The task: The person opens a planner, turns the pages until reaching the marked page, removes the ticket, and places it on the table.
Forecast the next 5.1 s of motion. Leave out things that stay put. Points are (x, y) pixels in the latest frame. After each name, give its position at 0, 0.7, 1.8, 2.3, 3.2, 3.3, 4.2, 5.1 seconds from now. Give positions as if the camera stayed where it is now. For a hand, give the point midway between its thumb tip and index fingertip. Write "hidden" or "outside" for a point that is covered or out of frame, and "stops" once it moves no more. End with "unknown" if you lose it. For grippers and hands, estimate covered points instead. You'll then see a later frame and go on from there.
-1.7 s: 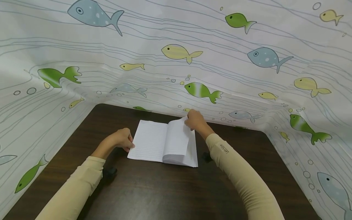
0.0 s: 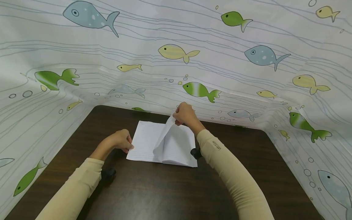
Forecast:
right hand: (173, 115) (162, 118) (149, 123) (145, 125) (141, 127) (141, 129) (139, 133) (154, 126)

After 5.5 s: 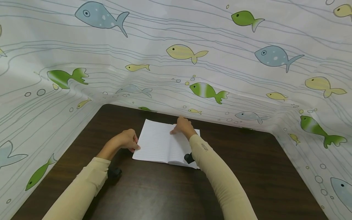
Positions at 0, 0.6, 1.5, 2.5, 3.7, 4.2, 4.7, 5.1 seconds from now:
right hand: (171, 129) (179, 131) (181, 131) (192, 128) (194, 124) (192, 120) (188, 116) (182, 114)

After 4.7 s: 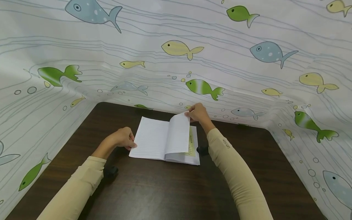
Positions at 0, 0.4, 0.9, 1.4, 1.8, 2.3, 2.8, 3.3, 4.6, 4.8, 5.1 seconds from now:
right hand: (184, 114) (179, 112) (168, 110) (155, 111) (150, 116) (144, 119) (139, 123) (133, 130) stops

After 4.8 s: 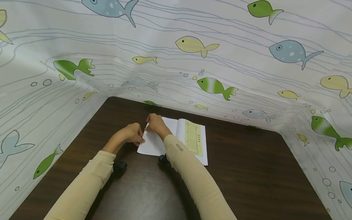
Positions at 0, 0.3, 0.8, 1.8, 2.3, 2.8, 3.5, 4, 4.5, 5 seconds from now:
right hand: (143, 126) (143, 126) (152, 127) (177, 119) (189, 119) (198, 123) (197, 125) stops

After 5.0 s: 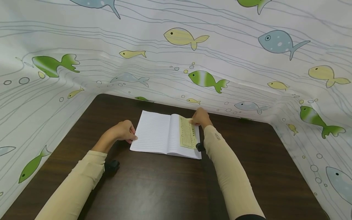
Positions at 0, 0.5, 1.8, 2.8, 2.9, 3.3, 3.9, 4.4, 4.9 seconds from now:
pale yellow paper ticket: (188, 133) (188, 133) (198, 128) (218, 130) (220, 132) (222, 136) (221, 140) stops
right hand: (189, 122) (190, 121) (202, 112) (224, 115) (225, 116) (226, 124) (223, 130) stops

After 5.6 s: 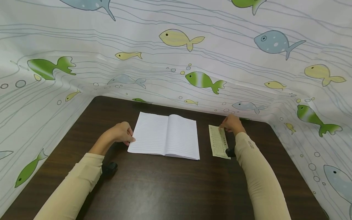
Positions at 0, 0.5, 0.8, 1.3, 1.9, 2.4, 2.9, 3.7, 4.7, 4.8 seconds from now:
lined notebook with light blue cover: (166, 136) (166, 136) (166, 135) (166, 136) (166, 136) (166, 136) (166, 135) (168, 133) (182, 136) (182, 137)
left hand: (128, 140) (128, 140) (128, 140) (128, 140) (128, 140) (129, 139) (128, 138) (140, 124) (183, 129) (187, 131)
right hand: (220, 127) (221, 127) (219, 128) (207, 125) (193, 126) stops

